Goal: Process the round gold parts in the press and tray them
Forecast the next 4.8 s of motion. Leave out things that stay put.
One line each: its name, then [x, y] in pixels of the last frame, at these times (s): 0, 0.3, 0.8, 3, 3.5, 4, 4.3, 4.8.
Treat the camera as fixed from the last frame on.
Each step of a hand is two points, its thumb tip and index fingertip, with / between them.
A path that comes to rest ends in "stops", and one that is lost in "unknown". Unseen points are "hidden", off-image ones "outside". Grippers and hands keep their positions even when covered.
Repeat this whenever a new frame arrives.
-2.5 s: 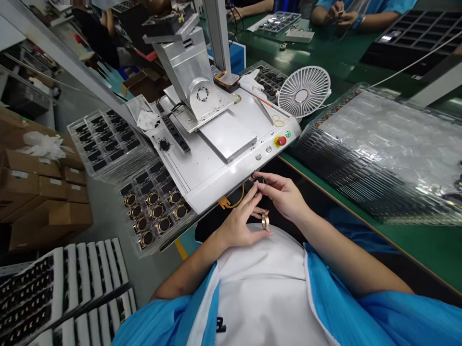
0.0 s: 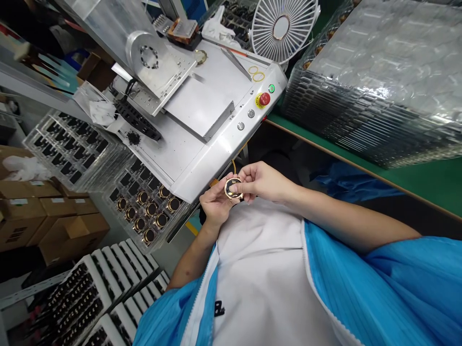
round gold watch case: [233, 188] [232, 187] [193, 205] hidden hidden hidden hidden hidden
round black watch screen: [233, 187] [232, 186] [193, 203] hidden hidden hidden hidden hidden
round gold watch case: [143, 197] [143, 197] [143, 197] [143, 197] [145, 203] [132, 211] [122, 212] outside
left hand: [239, 201]/[223, 180] [240, 196]/[227, 178] [222, 194]/[209, 173] [197, 188]/[193, 179] [155, 204]/[148, 195] [139, 208]/[145, 206] [128, 209]/[136, 214] outside/[46, 23]
right hand: [224, 194]/[239, 185] [222, 190]/[242, 186] [225, 97]/[235, 99] unknown

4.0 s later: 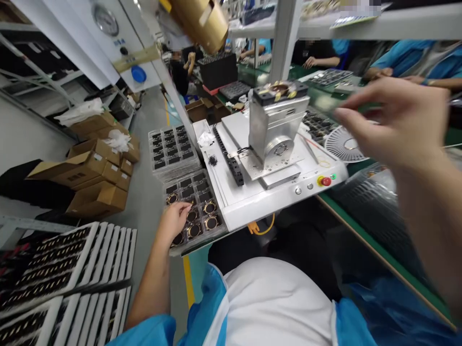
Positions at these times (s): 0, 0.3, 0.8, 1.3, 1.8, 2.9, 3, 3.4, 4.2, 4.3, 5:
round gold watch case: [279, 87] [286, 84] [331, 101] [348, 198] [325, 197] [294, 227] [293, 230] [292, 234] [296, 252] [297, 252] [280, 242]
round black watch screen: hidden hidden hidden hidden hidden hidden outside outside [299, 214] [299, 216] [282, 212]
round gold watch case: [187, 207] [192, 205] [260, 99] [275, 89] [260, 77] stops
left hand: [191, 207]/[193, 208] [194, 205]/[192, 211] [255, 108]/[254, 115] [288, 114]/[282, 94] [260, 207]/[261, 190] [292, 228]/[288, 217] [291, 230]/[286, 220] [291, 236]/[288, 225] [296, 262]/[292, 218] [295, 260]/[290, 215] [281, 251]/[276, 214]

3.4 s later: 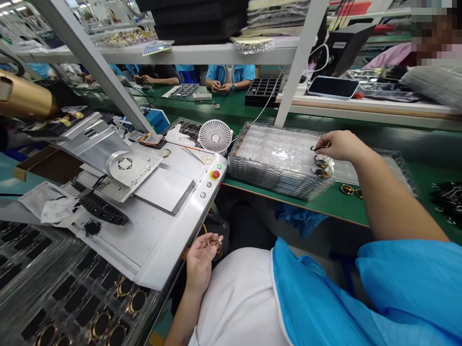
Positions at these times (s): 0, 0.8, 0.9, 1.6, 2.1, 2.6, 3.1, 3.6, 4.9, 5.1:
round gold watch case: [214, 244] [218, 263] [217, 263] [207, 263] [218, 254] [221, 262] [209, 254] [200, 256] [201, 258] [192, 252]
round black watch screen: [318, 148] [207, 225] [207, 226] [197, 232] [202, 224] [206, 229] [207, 233] [199, 255] [200, 257] [192, 252]
left hand: [214, 245]/[212, 235] [217, 275]/[207, 229] [217, 274]/[203, 229] [207, 274]/[197, 235] [226, 260]/[205, 231] [232, 272]/[214, 245] [218, 267]/[202, 244] [209, 268]/[193, 248] [211, 269]/[192, 252] [200, 261]/[184, 249]
right hand: [304, 152]/[314, 152] [208, 225]/[204, 222] [210, 225]/[207, 229] [186, 183]/[195, 178] [197, 229]/[201, 228] [201, 237]/[204, 230] [202, 240]/[209, 232] [194, 265]/[206, 245] [191, 264]/[210, 253] [181, 264]/[200, 251]

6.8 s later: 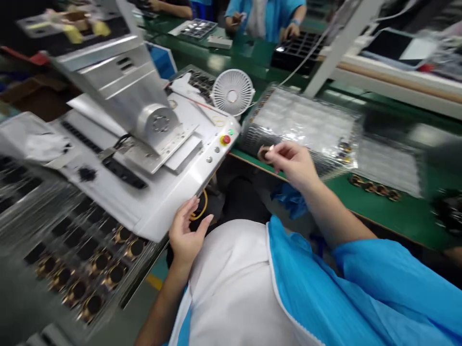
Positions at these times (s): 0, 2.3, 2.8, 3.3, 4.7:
round gold watch case: [72, 16] [72, 16] [100, 41] [150, 44] [234, 157]
round gold watch case: [46, 265] [50, 259] outside [63, 32] [26, 1]
left hand: [211, 217]/[195, 200] [60, 259]/[65, 254] [24, 261]/[26, 262] [72, 29]/[83, 46] [208, 207]/[206, 198]

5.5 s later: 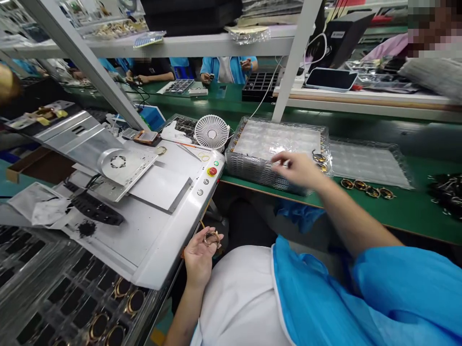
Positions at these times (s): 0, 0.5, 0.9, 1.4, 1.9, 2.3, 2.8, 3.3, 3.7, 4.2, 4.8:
round gold watch case: [212, 240] [210, 244] [221, 253] [211, 261] [207, 260] [206, 264] [198, 256] [199, 271] [221, 255] [216, 253] [200, 253]
round black watch screen: [318, 158] [319, 154] [275, 172] [200, 230] [195, 234] [192, 241] [185, 239] [176, 248] [197, 224] [203, 229] [196, 255]
left hand: [215, 243]/[207, 229] [212, 248]/[207, 235] [221, 259]/[219, 232] [212, 276]/[205, 231] [208, 273]/[203, 233] [206, 279]/[201, 238] [198, 264]/[195, 233] [209, 278]/[185, 244] [233, 261]/[212, 231] [225, 261]/[216, 243] [208, 266]/[192, 243]
right hand: [272, 168]/[271, 165] [317, 162]/[317, 153] [276, 173]/[276, 175] [210, 226]/[201, 221] [210, 226]/[200, 230] [207, 232]/[191, 235] [190, 203]/[196, 201] [189, 206]/[201, 202] [197, 226]/[200, 226] [201, 238]/[206, 230] [198, 259]/[210, 246]

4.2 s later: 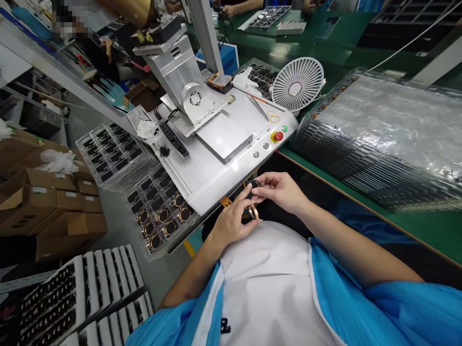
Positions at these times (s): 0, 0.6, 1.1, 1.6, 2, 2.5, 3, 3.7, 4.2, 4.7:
round gold watch case: [253, 211] [241, 204] [242, 207] [243, 207] [242, 206] [238, 202] [235, 201] [235, 198] [384, 148] outside
round black watch screen: [255, 185] [246, 202] [243, 206] [243, 206] [242, 205] [239, 201] [236, 200] [235, 197] [384, 147] outside
left hand: [259, 222]/[257, 204] [246, 218]/[236, 193] [248, 220]/[236, 196] [247, 220]/[236, 197] [246, 219]/[234, 197] [244, 211]/[234, 194] [242, 210]/[227, 189] [245, 206]/[226, 184] [248, 208]/[238, 188] [246, 204]/[241, 192]
right hand: [250, 192]/[252, 187] [242, 207]/[253, 202] [242, 209]/[250, 198] [242, 209]/[250, 197] [234, 211]/[246, 202] [231, 207]/[246, 205] [246, 129]/[258, 134] [231, 199]/[245, 198] [387, 139]/[390, 153] [449, 205]/[443, 204]

